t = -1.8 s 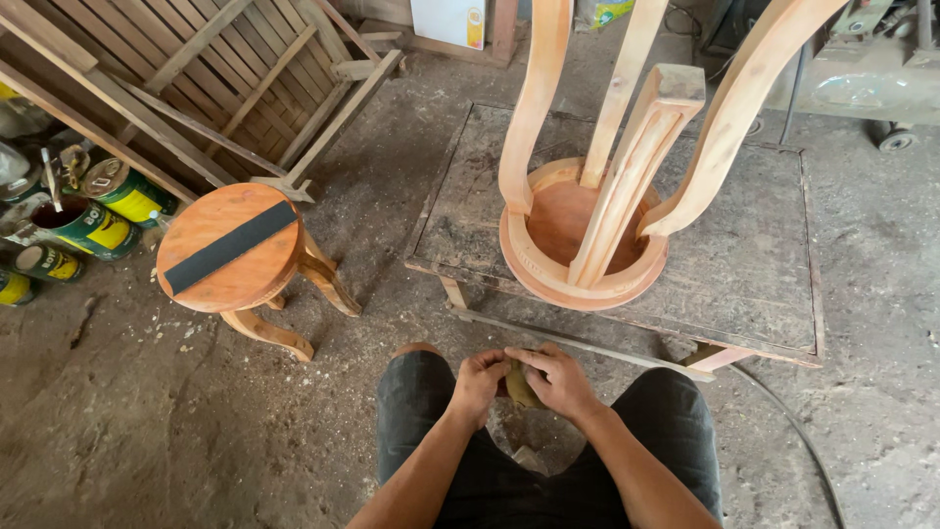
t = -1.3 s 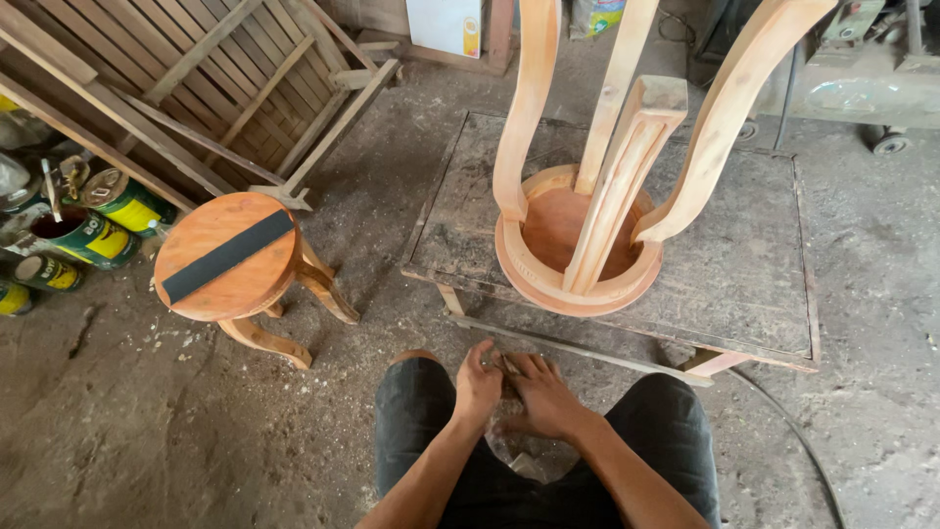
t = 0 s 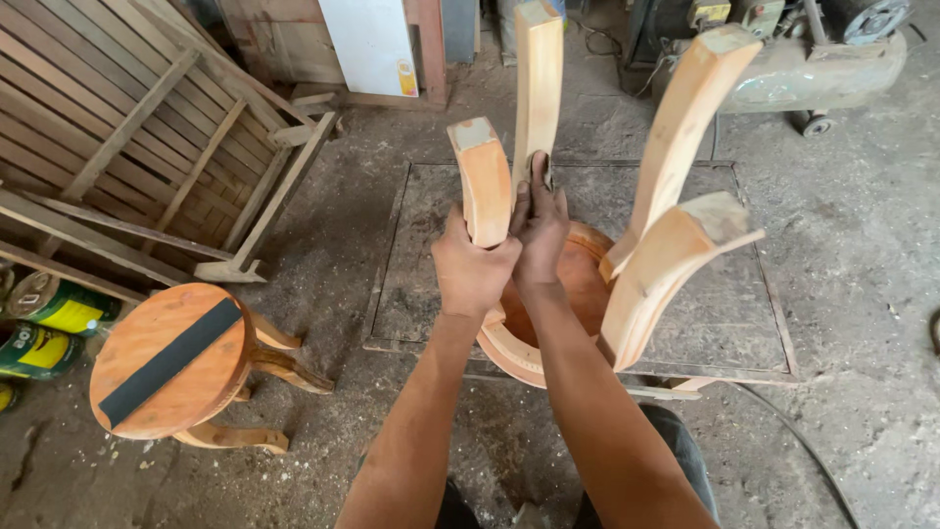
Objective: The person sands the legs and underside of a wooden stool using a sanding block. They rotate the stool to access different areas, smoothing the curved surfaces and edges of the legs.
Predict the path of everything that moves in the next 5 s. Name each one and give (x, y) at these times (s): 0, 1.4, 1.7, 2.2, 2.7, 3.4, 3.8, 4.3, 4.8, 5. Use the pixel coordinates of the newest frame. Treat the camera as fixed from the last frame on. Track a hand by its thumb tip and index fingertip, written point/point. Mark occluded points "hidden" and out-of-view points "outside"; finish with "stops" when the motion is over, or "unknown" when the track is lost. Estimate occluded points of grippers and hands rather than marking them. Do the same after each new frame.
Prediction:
folded sandpaper piece: (542, 173) (537, 199) (537, 201) (545, 305) (569, 352) (477, 420) (502, 422) (559, 280) (502, 209) (504, 218)
wooden stool with long pale curved legs: (580, 250) (585, 236) (585, 229) (576, 240) (556, 261) (556, 261) (556, 261) (556, 261) (546, 246) (547, 248)
left hand: (509, 229)/(481, 205) (518, 223)/(490, 206) (518, 219)/(492, 207) (517, 215)/(492, 193) (477, 415)/(470, 401) (472, 446)/(446, 425) (496, 430)/(499, 428) (415, 141)/(432, 147) (433, 106)/(450, 112) (416, 108)/(448, 110)
right hand: (534, 189)/(540, 161) (516, 200)/(542, 165) (505, 217)/(518, 186) (531, 315)/(533, 287) (553, 374)/(549, 355) (503, 413)/(502, 397) (523, 418)/(528, 406) (560, 278)/(561, 279) (490, 199)/(503, 205) (489, 213)/(501, 211)

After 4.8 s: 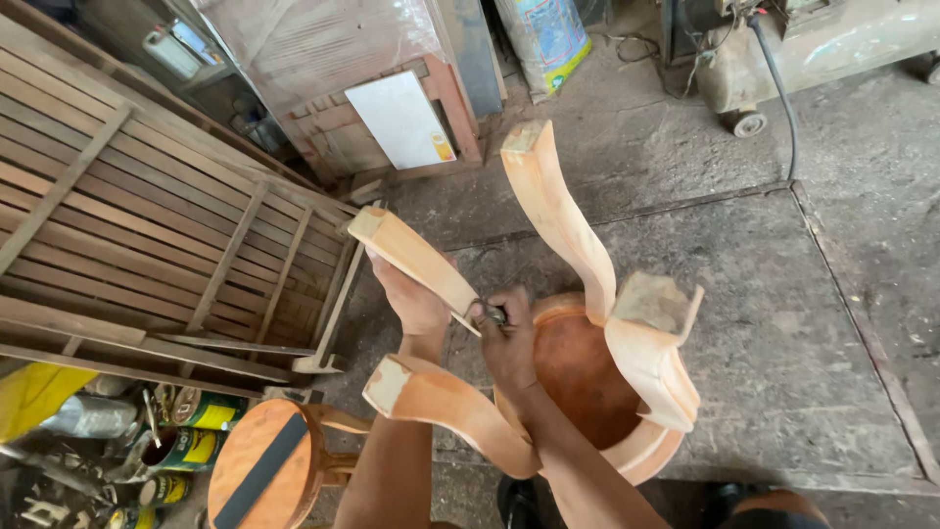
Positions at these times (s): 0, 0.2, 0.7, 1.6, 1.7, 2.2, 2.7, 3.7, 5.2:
folded sandpaper piece: (491, 313) (493, 322) (480, 322) (472, 319) (486, 324) (481, 324) (483, 300) (503, 314) hidden
wooden stool with long pale curved legs: (543, 345) (545, 347) (543, 349) (544, 354) (549, 347) (550, 350) (566, 337) (559, 329) (575, 343)
left hand: (383, 249)/(410, 239) (371, 252)/(407, 238) (396, 254)/(404, 241) (382, 258)/(401, 241) (375, 257)/(409, 243) (394, 256)/(408, 246) (449, 242)/(411, 226) (433, 234)/(416, 216) (407, 231)/(444, 211)
right hand: (475, 306)/(491, 309) (477, 320)/(488, 316) (461, 310)/(479, 306) (464, 318)/(481, 311) (463, 319)/(483, 311) (458, 322)/(478, 313) (476, 309)/(490, 307) (482, 303)/(496, 302) (489, 334)/(495, 337)

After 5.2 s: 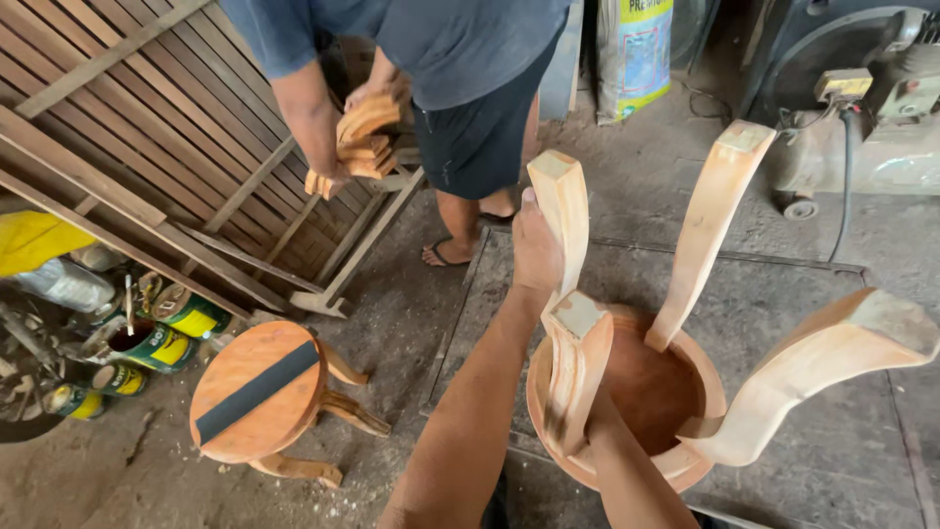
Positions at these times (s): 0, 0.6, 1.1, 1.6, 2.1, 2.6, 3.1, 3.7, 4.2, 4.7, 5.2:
folded sandpaper piece: hidden hidden (589, 284) (583, 288) (577, 292) (571, 297) (580, 293) (573, 288) (571, 285) (593, 409) (595, 416)
wooden stool with long pale curved legs: (646, 353) (644, 356) (650, 359) (647, 351) (645, 343) (631, 357) (642, 355) (633, 351) (631, 353) (621, 361) (618, 368)
left hand: (528, 195)/(566, 187) (532, 191)/(571, 194) (536, 194)/(573, 213) (539, 193)/(570, 206) (535, 186)/(567, 204) (528, 196)/(546, 188) (567, 210)/(559, 200) (554, 214)/(542, 208) (568, 227)/(546, 206) (536, 267)/(548, 247) (577, 295)/(553, 290)
right hand: (565, 321)/(567, 325) (579, 307)/(578, 310) (594, 285)/(589, 287) (588, 295)/(580, 294) (582, 295)/(571, 294) (576, 300)/(575, 297) (574, 282)/(580, 273) (566, 286)/(577, 270) (570, 280)/(579, 268) (597, 393)/(602, 391) (601, 411)/(610, 401)

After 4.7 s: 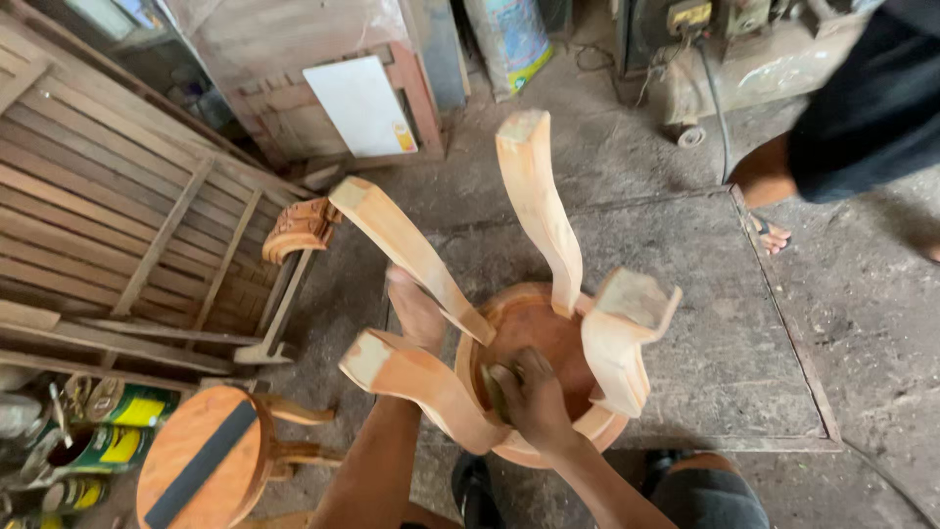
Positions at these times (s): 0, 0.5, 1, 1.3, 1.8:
folded sandpaper piece: (498, 388) (513, 391) (519, 394) (508, 357) (461, 314)
left hand: (396, 274)/(413, 248) (449, 287)/(428, 288) (411, 292)/(410, 278) (403, 214)/(407, 219) (395, 205)/(405, 217)
right hand: (497, 373)/(505, 368) (515, 385)/(526, 372) (525, 377)/(526, 363) (510, 379)/(502, 345) (456, 319)/(443, 287)

